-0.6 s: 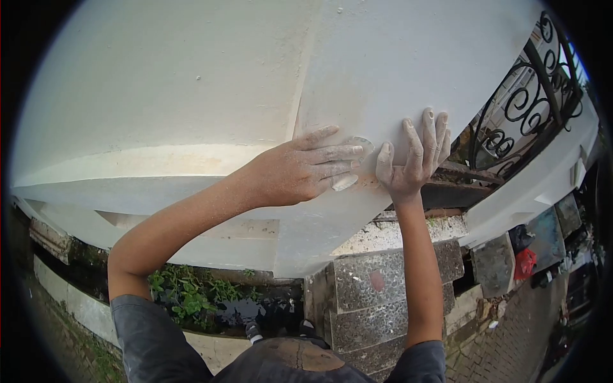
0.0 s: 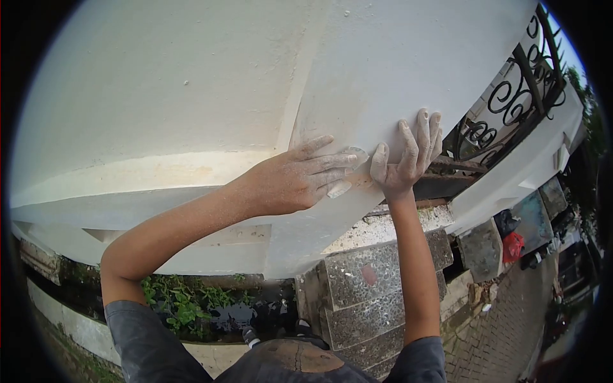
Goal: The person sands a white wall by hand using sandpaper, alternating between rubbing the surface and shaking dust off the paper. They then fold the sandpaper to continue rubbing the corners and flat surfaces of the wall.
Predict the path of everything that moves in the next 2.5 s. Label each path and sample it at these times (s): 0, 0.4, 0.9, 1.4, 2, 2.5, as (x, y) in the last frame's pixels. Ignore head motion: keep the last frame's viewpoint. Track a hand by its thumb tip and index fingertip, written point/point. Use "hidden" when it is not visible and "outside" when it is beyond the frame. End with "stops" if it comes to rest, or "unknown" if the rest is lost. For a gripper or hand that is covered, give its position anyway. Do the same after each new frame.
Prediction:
folded dusty sandpaper: (347, 169) (366, 129) (349, 164) (366, 133) (341, 179) (337, 186)
left hand: (321, 181)/(334, 177) (328, 161)/(338, 154) (319, 185)/(331, 179) (336, 165)/(348, 154) (318, 203)/(332, 198) (314, 218)/(330, 211)
right hand: (383, 143)/(396, 122) (386, 143)/(400, 120) (387, 144)/(402, 121) (385, 144)/(401, 121) (392, 159)/(395, 131) (345, 208)/(344, 202)

